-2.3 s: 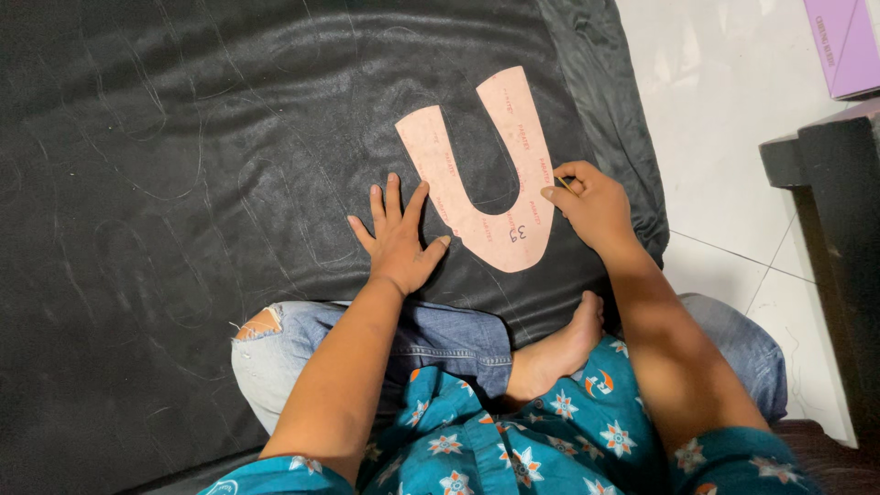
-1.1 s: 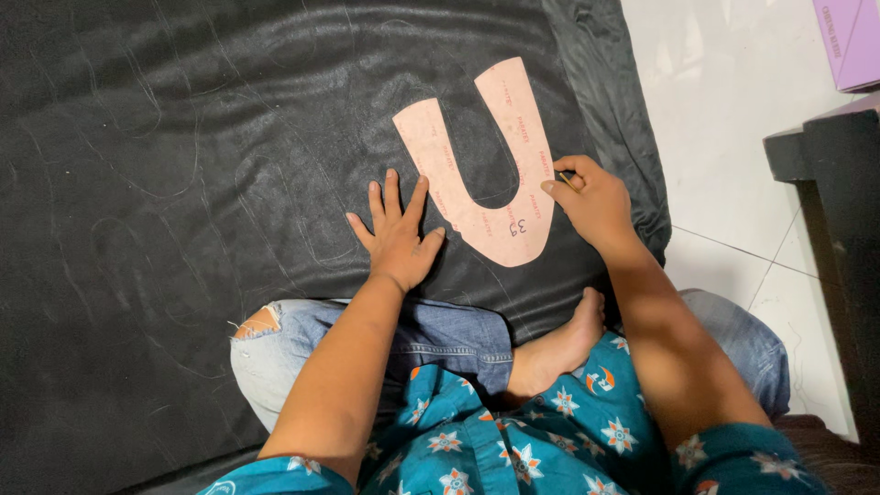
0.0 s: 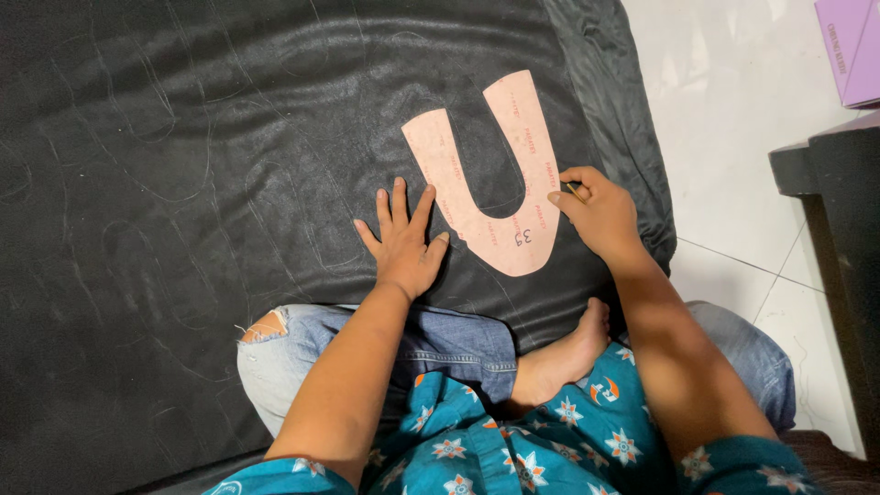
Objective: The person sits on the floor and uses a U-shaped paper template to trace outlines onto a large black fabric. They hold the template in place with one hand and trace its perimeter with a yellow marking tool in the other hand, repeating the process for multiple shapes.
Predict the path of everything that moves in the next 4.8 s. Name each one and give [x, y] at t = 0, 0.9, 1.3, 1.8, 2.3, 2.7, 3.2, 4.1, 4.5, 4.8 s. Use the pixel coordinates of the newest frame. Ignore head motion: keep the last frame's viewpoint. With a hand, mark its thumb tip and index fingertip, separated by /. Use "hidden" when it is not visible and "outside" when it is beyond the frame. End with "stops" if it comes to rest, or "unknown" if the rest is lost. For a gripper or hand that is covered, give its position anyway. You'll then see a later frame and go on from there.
left hand: [446, 241]/[431, 190] [464, 240]/[432, 189] [463, 240]/[433, 188] [458, 233]/[433, 184] [444, 232]/[434, 187] [447, 231]/[435, 188] [469, 241]/[433, 187] [466, 239]/[433, 185] [462, 237]/[427, 145] [459, 229]/[426, 135]

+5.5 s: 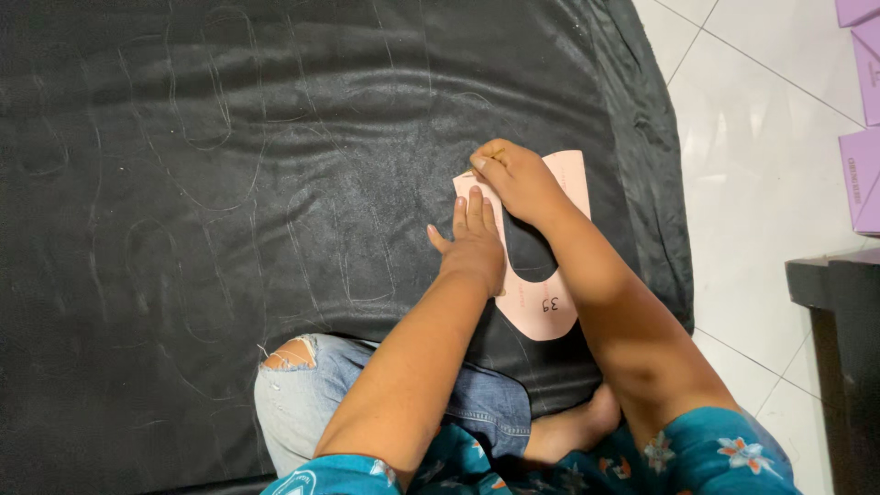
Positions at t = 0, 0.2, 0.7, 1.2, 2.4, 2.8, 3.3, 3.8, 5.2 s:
small yellow marking tool: [473, 170] [468, 173] [481, 165] [475, 170] [464, 172] [490, 166] [501, 174] [506, 182] [561, 281]
right hand: [479, 159]/[477, 165] [470, 163]/[467, 165] [480, 164]/[479, 163] [474, 170]/[470, 168] [467, 174]/[465, 172] [493, 167]/[490, 165] [504, 181]/[502, 177] [510, 186]/[503, 181] [559, 281]/[557, 281]

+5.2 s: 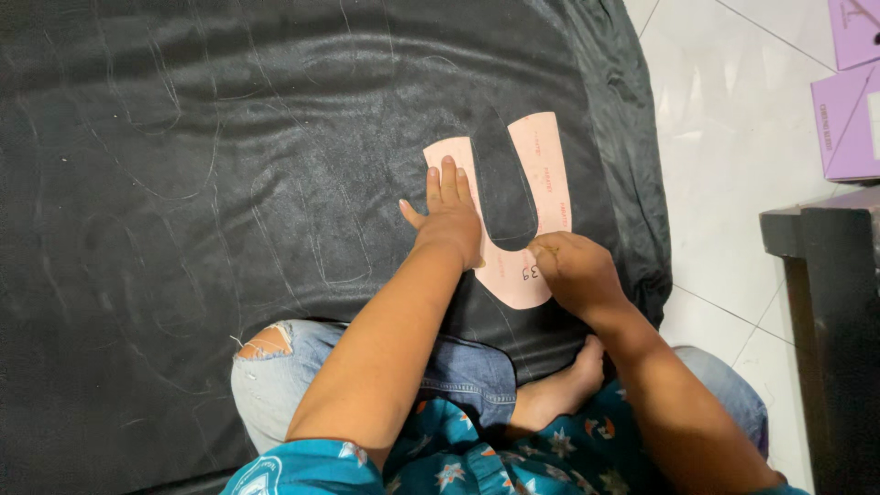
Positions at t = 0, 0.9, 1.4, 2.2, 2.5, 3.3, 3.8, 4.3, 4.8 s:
small yellow marking tool: [536, 247] [542, 240] [541, 223] [543, 223] [528, 154] [533, 143] [527, 116] stops
left hand: [479, 267]/[455, 169] [479, 266]/[455, 170] [477, 266]/[454, 170] [473, 261]/[452, 169] [471, 258]/[452, 172] [477, 228]/[488, 148] [477, 236]/[508, 152] [481, 219]/[523, 154] [479, 217]/[523, 156]
right hand: [534, 248]/[533, 247] [551, 243]/[545, 242] [548, 225]/[543, 227] [545, 224]/[545, 223] [530, 156]/[527, 156] [531, 142]/[527, 143] [526, 116]/[520, 118] [527, 110]/[523, 112] [535, 112]/[528, 112]

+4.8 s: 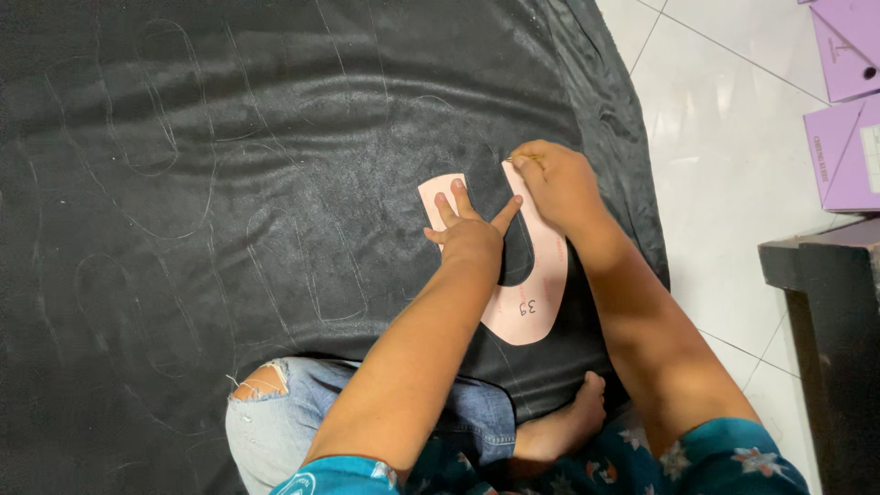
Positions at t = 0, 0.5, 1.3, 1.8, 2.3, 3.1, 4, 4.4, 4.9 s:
small yellow marking tool: [523, 157] [551, 148] [565, 195] [572, 223] [572, 197] [587, 274] [565, 355] [557, 366] [523, 371]
left hand: [473, 259]/[517, 197] [469, 264]/[517, 200] [475, 272]/[519, 198] [477, 265]/[520, 195] [480, 269]/[521, 198] [480, 266]/[527, 202] [474, 316]/[521, 213] [476, 313]/[509, 210] [478, 320]/[484, 205]
right hand: [527, 158]/[520, 156] [556, 144]/[551, 146] [567, 194]/[565, 193] [578, 232]/[568, 230] [577, 203]/[568, 203] [590, 294]/[583, 283] [574, 365]/[567, 355] [565, 376]/[558, 364] [537, 386]/[528, 374]

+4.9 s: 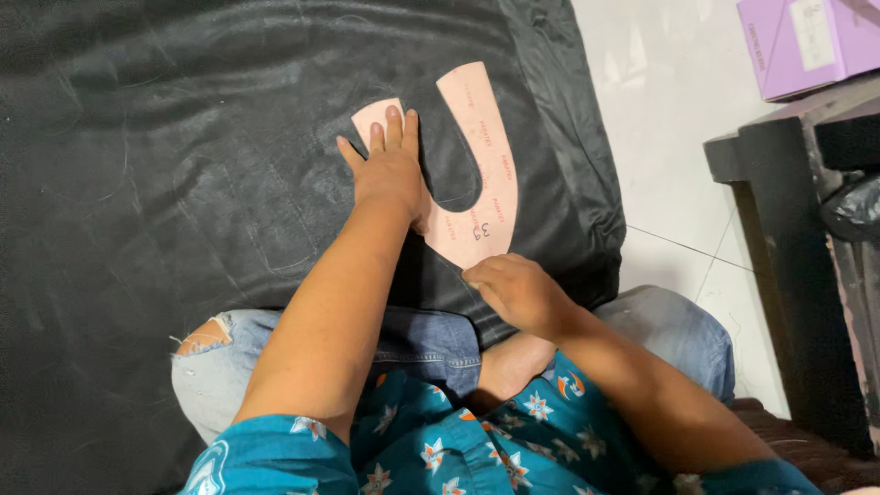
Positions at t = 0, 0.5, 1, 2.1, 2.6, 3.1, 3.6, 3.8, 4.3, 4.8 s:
small yellow marking tool: [467, 276] [473, 274] [450, 267] [413, 244] [398, 226] [410, 238] [391, 218] [390, 218] [403, 237] [418, 191]
left hand: [418, 233]/[408, 109] [412, 232]/[400, 113] [399, 223]/[395, 114] [392, 223]/[388, 115] [390, 214]/[389, 113] [391, 222]/[387, 113] [383, 194]/[392, 119] [380, 194]/[389, 118] [377, 194]/[387, 119] [408, 210]/[400, 190]
right hand: [483, 289]/[473, 279] [481, 280]/[471, 275] [455, 273]/[451, 270] [417, 248]/[411, 244] [408, 232]/[400, 228] [415, 243]/[409, 238] [397, 222]/[389, 217] [393, 220]/[387, 218] [409, 242]/[403, 236] [435, 206]/[425, 198]

